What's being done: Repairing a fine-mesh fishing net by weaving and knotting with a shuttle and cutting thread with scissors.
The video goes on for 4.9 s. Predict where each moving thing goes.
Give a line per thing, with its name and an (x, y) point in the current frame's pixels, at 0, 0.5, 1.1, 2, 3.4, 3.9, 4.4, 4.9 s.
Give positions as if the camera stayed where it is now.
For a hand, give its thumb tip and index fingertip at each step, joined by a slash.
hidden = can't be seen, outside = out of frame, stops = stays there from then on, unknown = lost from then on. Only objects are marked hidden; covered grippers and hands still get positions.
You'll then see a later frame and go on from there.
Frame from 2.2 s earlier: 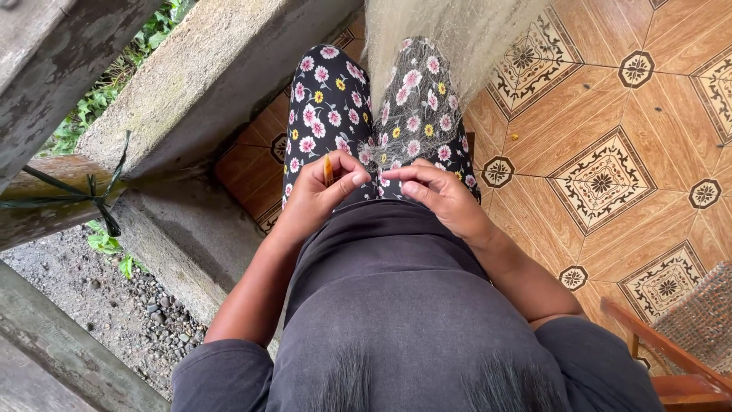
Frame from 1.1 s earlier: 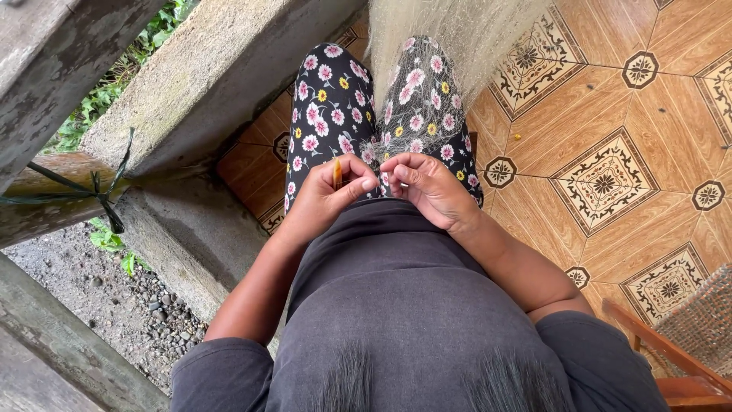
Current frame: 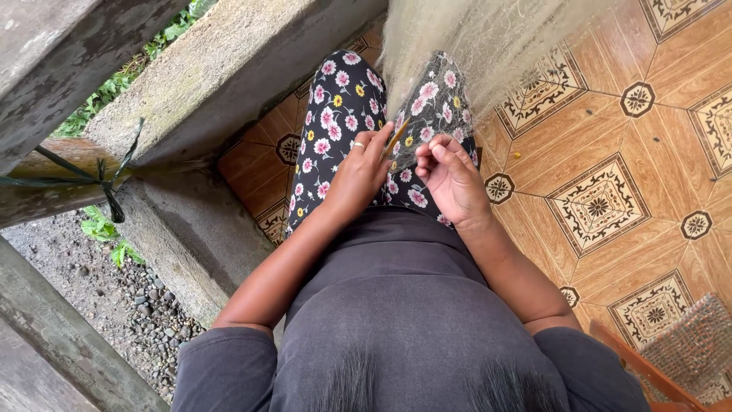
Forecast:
scissors with white and purple handles: hidden hidden outside (411, 139) (394, 137) (394, 142) (371, 199) (383, 214)
left hand: (387, 163)/(390, 122) outside (65, 0)/(53, 14) (406, 160)/(408, 149) (411, 163)/(409, 164) (412, 168)/(407, 161) (380, 229)/(360, 206) (381, 240)/(362, 219)
right hand: (437, 148)/(433, 146) (425, 159)/(422, 152) (427, 167)/(419, 150) (414, 170)/(411, 153) (414, 173)/(407, 164) (416, 173)/(412, 172) (430, 179)/(430, 178) (426, 190)/(427, 189)

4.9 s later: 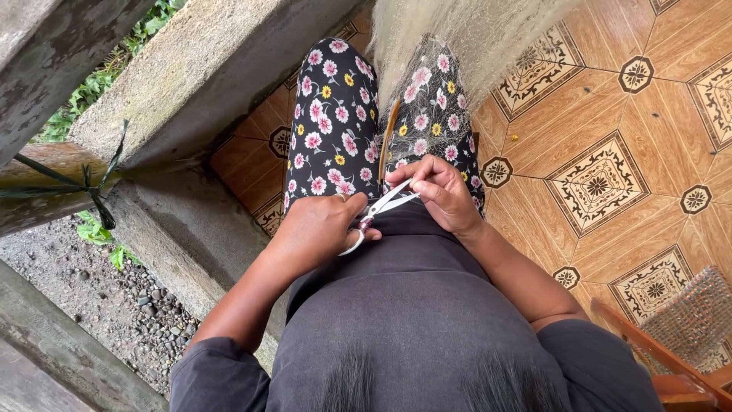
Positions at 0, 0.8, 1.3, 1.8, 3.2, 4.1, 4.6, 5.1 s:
scissors with white and purple handles: (374, 211) (377, 204) (377, 204) (377, 203) (377, 202) (331, 168) (343, 206) (355, 199)
left hand: (373, 238)/(353, 217) (360, 224)/(360, 209) (367, 226)/(358, 210) (354, 223)/(360, 209) (354, 220)/(364, 205) (319, 205)/(306, 176) (323, 225)/(328, 204) (331, 216)/(343, 195)
right hand: (416, 185)/(417, 184) (416, 195)/(419, 191) (414, 197)/(418, 191) (413, 197)/(417, 192) (410, 199)/(414, 194) (440, 159)/(438, 160) (447, 168)/(450, 173) (416, 196)/(416, 193)

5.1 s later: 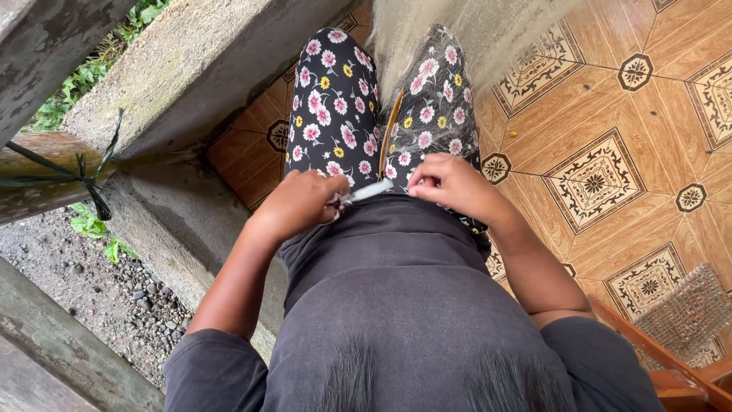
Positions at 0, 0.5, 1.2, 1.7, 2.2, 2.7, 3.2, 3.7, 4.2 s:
yellow netting shuttle: (387, 134) (387, 134) (387, 134) (387, 134) (387, 134) (387, 134) (396, 124) (351, 143) (365, 123)
scissors with white and purple handles: (353, 196) (389, 217) (381, 196) (385, 191) (388, 186) (405, 191) (379, 198) stops
fine-mesh fishing net: (446, 48) (447, 46) (449, 39) (443, 45) (449, 44) (452, 43) (456, 32) stops
left hand: (329, 213)/(341, 192) (370, 221)/(382, 210) (388, 200)/(382, 196) (385, 184)/(388, 185) (382, 197)/(383, 211) (390, 221)/(391, 212) (382, 164)/(380, 135) (319, 176)/(319, 163) (386, 131)/(401, 114)
right hand: (414, 193)/(414, 190) (407, 162)/(409, 156) (421, 185)/(421, 184) (420, 191)/(415, 174) (417, 194)/(413, 186) (419, 202)/(420, 197) (415, 197)/(411, 186) (441, 160)/(440, 165) (416, 186)/(418, 189)

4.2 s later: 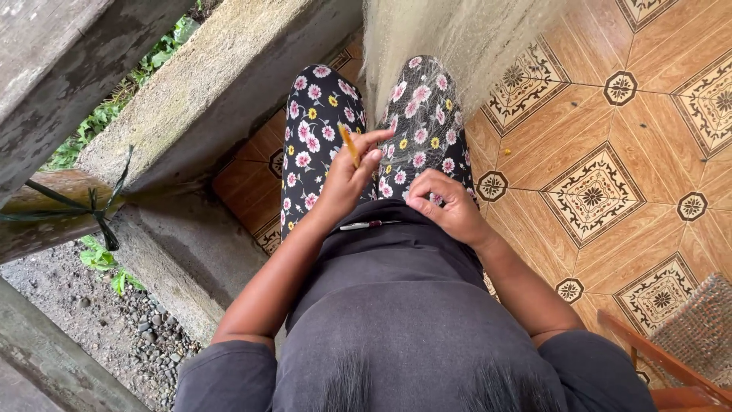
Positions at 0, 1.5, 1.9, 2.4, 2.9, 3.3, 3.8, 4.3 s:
yellow netting shuttle: (351, 148) (301, 114) (307, 111) (316, 104) (329, 104) (331, 106) (339, 113) (387, 150)
left hand: (378, 153)/(391, 136) (345, 118)/(344, 122) (344, 116)/(344, 121) (346, 111)/(346, 116) (358, 113)/(357, 117) (359, 117)/(358, 120) (366, 120)/(363, 119) (375, 157)/(375, 143)
right hand: (409, 202)/(411, 206) (450, 128)/(449, 127) (429, 146)/(433, 135) (432, 148)/(454, 143) (434, 149)/(418, 156) (433, 147)/(415, 135) (426, 146)/(419, 141) (426, 149)/(419, 148)

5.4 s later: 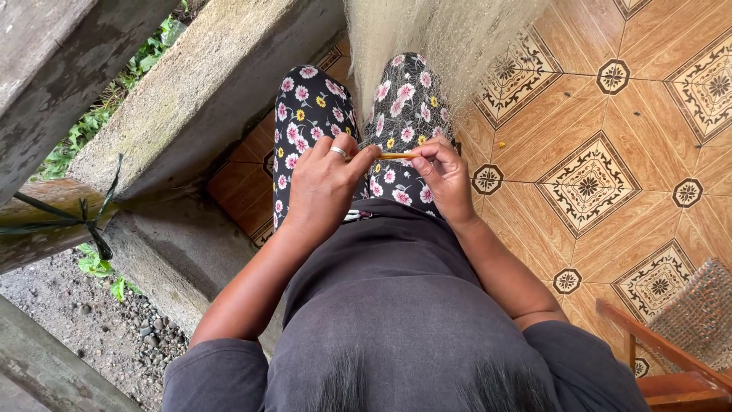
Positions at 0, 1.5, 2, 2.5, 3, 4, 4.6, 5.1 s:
yellow netting shuttle: (389, 156) (386, 157) (397, 167) (428, 179) (451, 258) (399, 212) (377, 214) (367, 210)
left hand: (356, 149)/(373, 153) (348, 154)/(368, 154) (377, 159)/(382, 159) (412, 166)/(418, 164) (450, 238)/(454, 234) (389, 221)/(383, 220) (371, 232)/(361, 229) (364, 231)/(356, 229)
right hand: (413, 157)/(407, 156) (411, 164)/(405, 164) (405, 170)/(401, 169) (402, 167)/(401, 164) (426, 145)/(418, 144) (431, 150)/(419, 151) (422, 156)/(422, 149) (423, 158)/(422, 156)

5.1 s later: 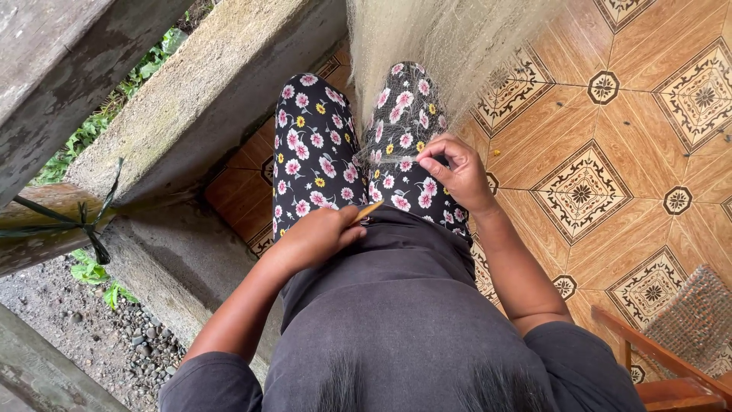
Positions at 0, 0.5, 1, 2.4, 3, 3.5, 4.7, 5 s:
yellow netting shuttle: (364, 213) (385, 130) (363, 122) (361, 125) (368, 128) (364, 128) (362, 132) (363, 139)
fine-mesh fishing net: (420, 57) (415, 61) (416, 62) (418, 69) stops
left hand: (362, 234)/(353, 232) (397, 153)/(402, 140) (386, 143)/(381, 142) (382, 138)/(379, 142) (386, 144)/(384, 144) (384, 145)/(384, 138) (386, 146)/(379, 115) (386, 153)/(377, 114)
right hand: (419, 161)/(418, 160) (404, 167)/(404, 165) (408, 155)/(408, 152) (394, 158)/(398, 153) (394, 165)/(398, 158) (396, 163)/(401, 157) (402, 158)/(406, 153) (402, 157)/(406, 151)

